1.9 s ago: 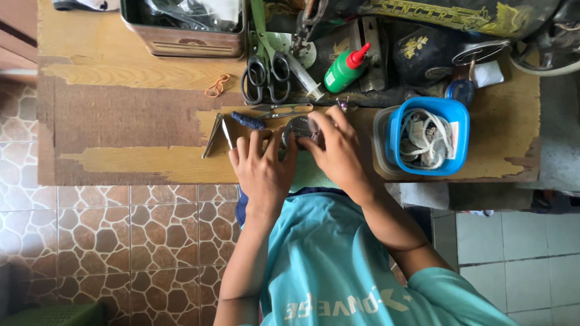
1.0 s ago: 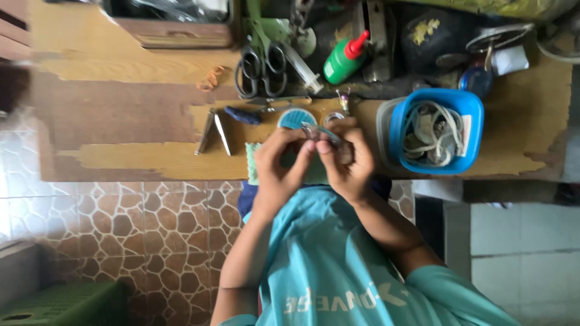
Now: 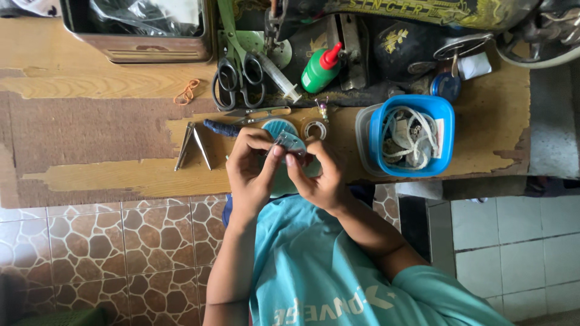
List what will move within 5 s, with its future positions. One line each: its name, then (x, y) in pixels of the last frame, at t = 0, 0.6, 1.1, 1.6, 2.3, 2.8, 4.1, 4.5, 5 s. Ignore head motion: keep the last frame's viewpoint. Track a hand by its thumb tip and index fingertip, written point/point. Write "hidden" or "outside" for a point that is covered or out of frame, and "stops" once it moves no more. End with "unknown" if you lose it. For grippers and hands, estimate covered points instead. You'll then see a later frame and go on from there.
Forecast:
semicircular metal needle plate: (290, 143) (282, 151) (278, 148) (262, 141) (267, 141) (267, 137) (309, 142) (308, 132) (301, 143)
left hand: (281, 149)/(274, 149) (278, 151)/(259, 145) (284, 156)/(275, 162) (258, 143)/(260, 156) (265, 143)/(265, 156) (265, 141)/(266, 152) (296, 156)/(293, 149) (291, 151)/(281, 118) (291, 157)/(287, 130)
right hand: (289, 155)/(296, 154) (295, 155)/(291, 144) (301, 157)/(291, 150) (314, 158)/(343, 124) (343, 185)/(338, 118) (332, 178)/(342, 111) (319, 152)/(316, 140) (320, 158)/(314, 145) (315, 158)/(320, 130)

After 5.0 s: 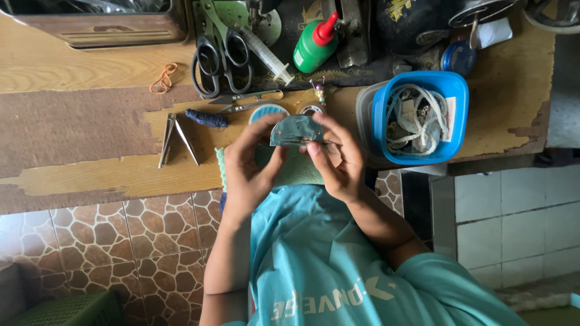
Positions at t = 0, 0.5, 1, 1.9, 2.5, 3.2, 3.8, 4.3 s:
semicircular metal needle plate: (296, 130) (297, 127) (308, 130) (365, 156) (367, 134) (373, 131) (386, 132) (383, 132)
white cord: (416, 120) (416, 120) (416, 120) (416, 120) (416, 120) (441, 111) (434, 110) (433, 109)
left hand: (286, 146)/(280, 117) (294, 135)/(274, 142) (294, 130)/(296, 120) (345, 151)/(343, 145) (355, 128)/(355, 132) (371, 137)/(367, 126) (381, 145)/(383, 128) (378, 144)/(379, 127)
right hand: (313, 146)/(318, 114) (317, 148)/(322, 115) (309, 142)/(307, 132) (359, 159)/(380, 152) (424, 143)/(447, 109) (478, 111)/(491, 106) (437, 131)/(464, 102) (438, 125)/(460, 103)

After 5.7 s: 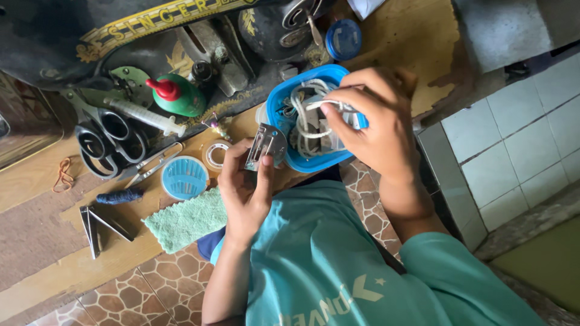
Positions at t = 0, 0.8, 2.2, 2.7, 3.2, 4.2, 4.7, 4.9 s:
semicircular metal needle plate: (267, 147) (259, 143) (256, 201) (196, 245) (189, 228) (189, 220) (180, 219) (182, 217)
white cord: (319, 118) (307, 122) (339, 126) stops
left hand: (269, 158)/(261, 145) (260, 153)/(254, 143) (265, 191)/(242, 177) (186, 256)/(197, 254) (186, 238)/(187, 237) (190, 237)/(168, 227) (191, 234)/(174, 226) (191, 236)/(174, 227)
right hand: (322, 107)/(331, 102) (292, 129)/(308, 117) (260, 233)/(256, 236) (229, 247)/(203, 259) (213, 235)/(206, 198) (218, 224)/(201, 210) (216, 228)/(197, 217) (219, 227)/(201, 218)

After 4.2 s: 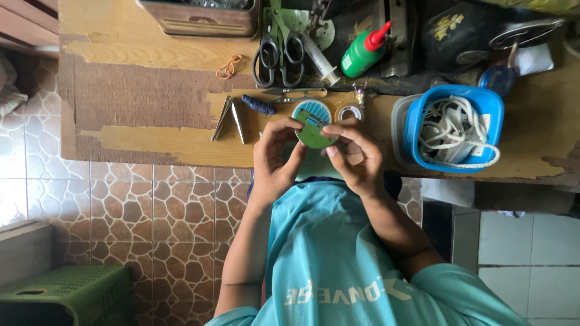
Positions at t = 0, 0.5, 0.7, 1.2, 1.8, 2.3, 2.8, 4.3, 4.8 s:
left hand: (306, 144)/(299, 125) (309, 142)/(304, 127) (309, 143)/(306, 127) (314, 149)/(296, 109) (313, 144)/(310, 130) (312, 142)/(295, 106) (315, 141)/(310, 124) (306, 134)/(303, 127) (307, 134)/(299, 133)
right hand: (331, 148)/(328, 129) (332, 148)/(326, 131) (333, 149)/(327, 133) (333, 150)/(340, 129) (339, 145)/(333, 134) (333, 149)/(336, 126) (331, 151)/(354, 108) (329, 153)/(334, 130) (324, 164)/(332, 140)

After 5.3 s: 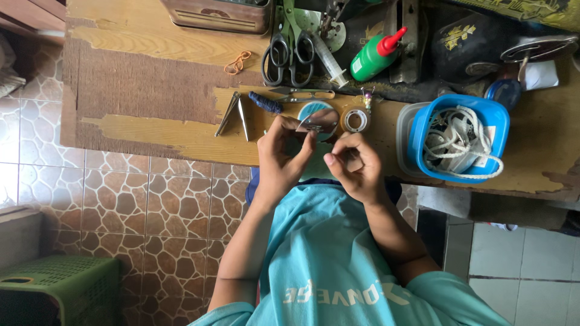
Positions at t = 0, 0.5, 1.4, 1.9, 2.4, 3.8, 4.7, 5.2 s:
semicircular metal needle plate: (318, 123) (327, 140) (339, 140) (328, 146) (323, 141) (324, 138) stops
left hand: (314, 133)/(303, 133) (322, 142)/(309, 141) (322, 146)/(317, 147) (312, 139)/(304, 150) (304, 132)/(301, 144) stops
right hand: (326, 155)/(334, 146) (336, 152)/(355, 130) (340, 154)/(343, 138) (339, 160)/(371, 114) (340, 163)/(356, 155) (331, 161)/(348, 126) (326, 164)/(335, 159) (325, 162)/(332, 158)

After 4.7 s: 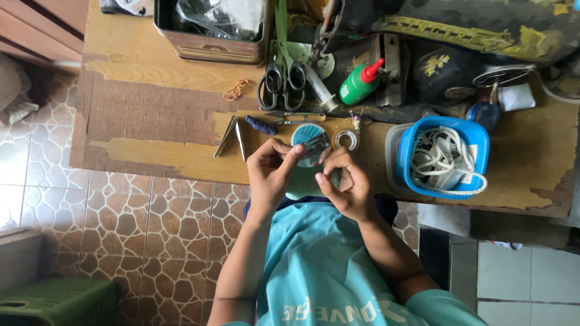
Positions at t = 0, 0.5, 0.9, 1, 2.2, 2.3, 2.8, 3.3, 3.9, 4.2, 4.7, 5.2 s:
semicircular metal needle plate: (314, 149) (314, 151) (313, 151) (313, 152) (326, 167) (327, 167) (333, 162) (334, 168) stops
left hand: (299, 148)/(291, 159) (299, 149)/(293, 159) (299, 149)/(293, 160) (299, 150)/(293, 161) (310, 165)/(306, 165) (309, 162)/(306, 162) (297, 159)/(283, 144) (309, 184)/(284, 154) (322, 196)/(292, 168) (322, 200)/(293, 172) (323, 204)/(294, 172) (310, 193)/(286, 163)
right hand: (319, 178)/(326, 173) (318, 176)/(324, 172) (317, 177)/(323, 173) (318, 178)/(323, 174) (321, 180)/(321, 164) (325, 181)/(323, 170) (336, 174)/(336, 165) (336, 176)/(337, 170) stops

